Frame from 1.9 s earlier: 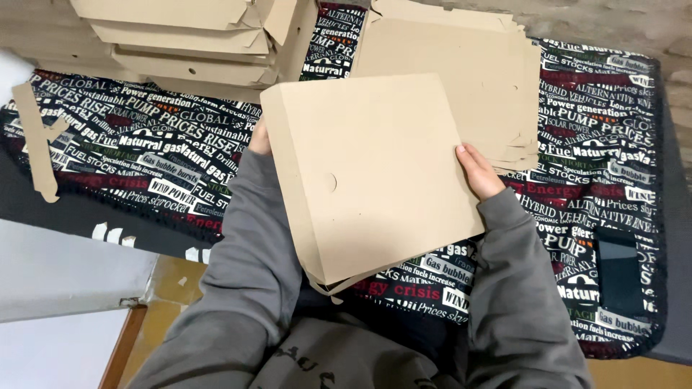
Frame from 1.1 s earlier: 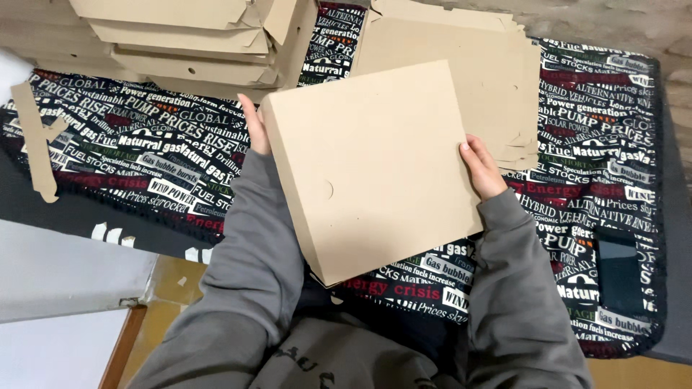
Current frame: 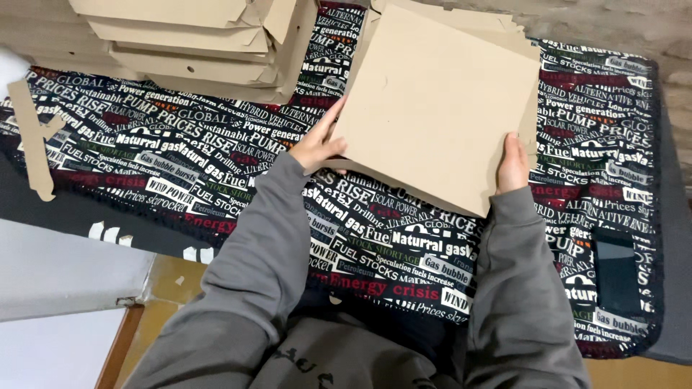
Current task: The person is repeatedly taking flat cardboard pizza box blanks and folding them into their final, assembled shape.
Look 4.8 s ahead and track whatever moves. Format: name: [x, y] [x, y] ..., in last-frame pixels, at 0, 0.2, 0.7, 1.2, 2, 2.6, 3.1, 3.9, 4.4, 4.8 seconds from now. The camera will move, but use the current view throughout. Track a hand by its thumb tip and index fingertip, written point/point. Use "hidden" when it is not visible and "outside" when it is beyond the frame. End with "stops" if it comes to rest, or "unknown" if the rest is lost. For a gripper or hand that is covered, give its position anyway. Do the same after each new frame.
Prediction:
assembled cardboard pizza box: [432, 106] [436, 107] [444, 99] [446, 97] [443, 97] [441, 97] [444, 98] [423, 73] outside outside
left hand: [345, 137]/[345, 95] [317, 159]/[346, 95] [328, 112]/[336, 101] [326, 114]/[336, 110] [330, 134]/[333, 114] [335, 135]/[337, 111] [333, 113]/[331, 86] [299, 96]/[285, 62] outside outside
right hand: [509, 131]/[509, 133] [516, 132]/[511, 133] [518, 123]/[516, 132] [519, 129]/[516, 134] [515, 135]/[510, 137] [515, 131]/[510, 136] [511, 127]/[506, 131] [543, 135]/[503, 111] [523, 135]/[483, 126] [494, 137]/[477, 128]

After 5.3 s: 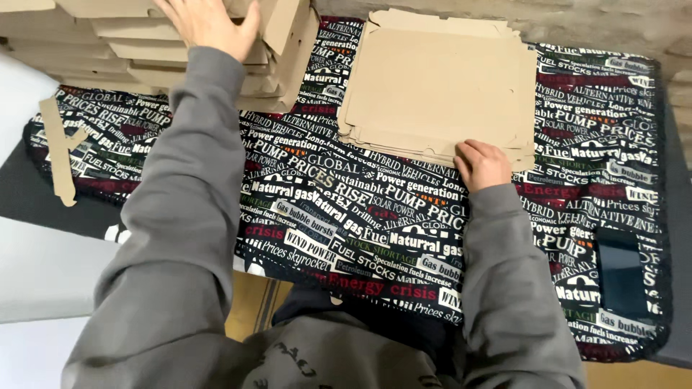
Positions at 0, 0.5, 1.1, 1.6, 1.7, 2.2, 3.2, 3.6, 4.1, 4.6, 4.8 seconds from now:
cardboard pizza box lid blank: [438, 89] [439, 84] [429, 100] [412, 96] [414, 91] [423, 87] [425, 90] [421, 93] [421, 95] [419, 112] [414, 111]
left hand: [258, 5]/outside [249, 2]/outside [335, 131]/[347, 123] [405, 159]/[394, 145] [424, 152]/[414, 137] [343, 130]/[356, 105] [346, 128]/[345, 127] [360, 141]/[359, 140] [362, 139]/[368, 136] [332, 132]/[337, 114] [347, 138]/[338, 131]
right hand: [453, 157]/[457, 144] [453, 149]/[459, 149] [447, 166]/[460, 155] [465, 152]/[468, 132] [456, 161]/[463, 133] [481, 145]/[489, 155] [477, 150]/[488, 143] [441, 160]/[433, 153] [443, 158]/[430, 154] [486, 151]/[471, 156] [502, 138]/[509, 129]

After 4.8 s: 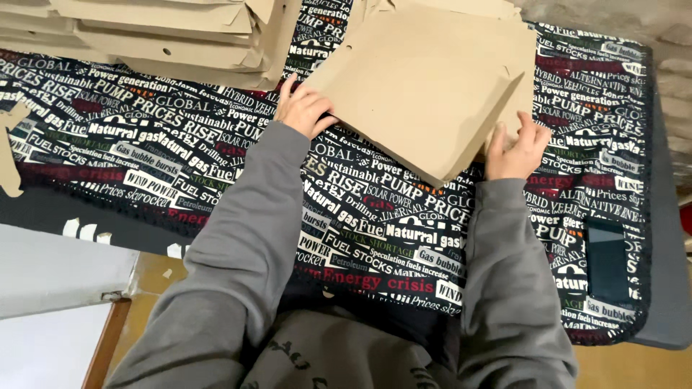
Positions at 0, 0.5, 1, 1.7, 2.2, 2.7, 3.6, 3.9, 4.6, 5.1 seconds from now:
cardboard pizza box lid blank: [416, 92] [419, 84] [432, 88] [401, 88] [417, 78] [424, 75] [433, 71] [420, 42] outside hidden
left hand: [338, 118]/[329, 110] [343, 138]/[339, 111] [365, 146]/[362, 142] [327, 128]/[321, 120] [328, 150]/[332, 126] [348, 125]/[346, 121] [360, 125]/[357, 122] [352, 114]/[350, 110] outside [304, 24]/[311, 1]
right hand: [502, 124]/[510, 115] [443, 152]/[436, 140] [431, 162]/[419, 151] [461, 134]/[462, 122] [444, 147]/[442, 140] [444, 147]/[441, 142] [397, 179]/[407, 174] [393, 182]/[402, 177] [396, 175]/[402, 172] [396, 173]/[399, 170]

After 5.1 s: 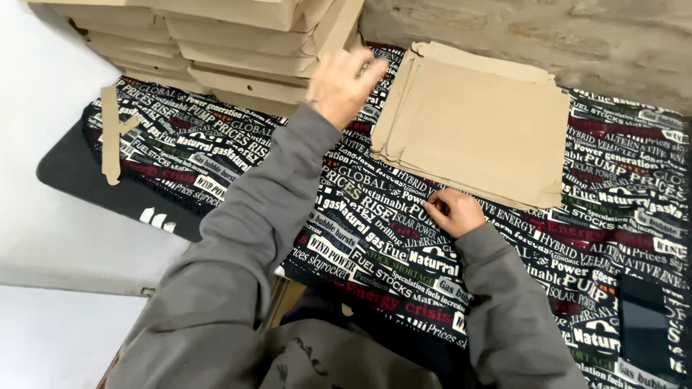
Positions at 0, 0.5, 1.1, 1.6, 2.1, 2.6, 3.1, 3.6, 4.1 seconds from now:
cardboard pizza box base blank: [481, 128] [479, 123] [482, 126] [482, 128] [478, 128] [450, 122] [445, 123] [455, 127] [467, 128]
left hand: [360, 75]/[369, 58] [396, 150]/[398, 147] [400, 162]/[400, 158] [399, 168]/[406, 158] [406, 168]/[409, 166] [370, 134]/[370, 124] [397, 168]/[392, 153] [407, 179]/[405, 154] [422, 190]/[410, 188]
right hand: [425, 206]/[429, 204] [428, 203]/[430, 196] [476, 175]/[483, 176] [474, 176]/[482, 181] [455, 180]/[464, 182] [489, 176]/[490, 171] [481, 194]/[474, 181] [449, 192]/[452, 187] [438, 191]/[451, 190]

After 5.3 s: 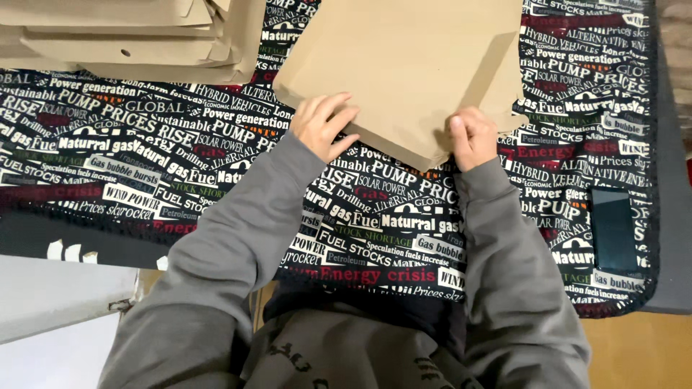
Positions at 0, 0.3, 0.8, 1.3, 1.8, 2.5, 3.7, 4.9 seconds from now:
cardboard pizza box lid blank: hidden hidden hidden hidden outside [423, 17] [385, 50] [402, 145]
cardboard pizza box base blank: [395, 73] [395, 64] [373, 64] [376, 64] [375, 64] [389, 136] hidden hidden
left hand: [359, 134]/[355, 111] [354, 126]/[343, 123] [309, 31]/[284, 3] unknown
right hand: [451, 117]/[447, 130] [462, 106]/[463, 99] [426, 132]/[440, 106] [414, 141]/[431, 105] [468, 100]/[483, 73] [492, 86]/[486, 83] [463, 95]/[455, 99] [514, 194]/[509, 185]

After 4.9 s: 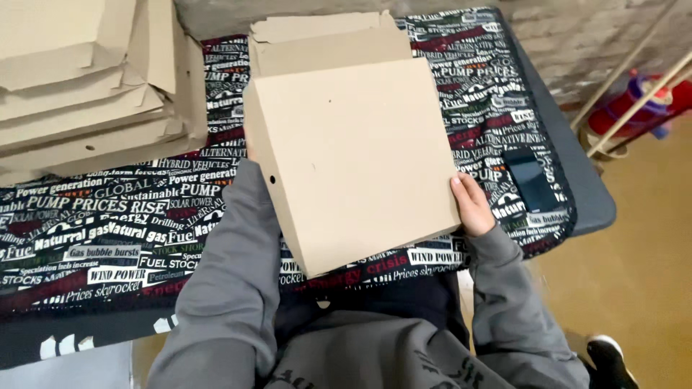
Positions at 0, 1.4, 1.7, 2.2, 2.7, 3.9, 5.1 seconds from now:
cardboard pizza box lid blank: [355, 162] [378, 192] [369, 202] [366, 191] [356, 186] [164, 51] outside
left hand: [250, 90]/[264, 90] [290, 130]/[299, 120] [286, 131]/[296, 121] [279, 128]/[282, 118] [274, 124]/[270, 117] [123, 196]/[33, 166] outside
right hand: [455, 176]/[450, 171] [481, 205]/[461, 198] [464, 181]/[450, 178] [447, 156]/[445, 134] [432, 211]/[440, 179] [416, 201]/[402, 159] [404, 238]/[399, 215]

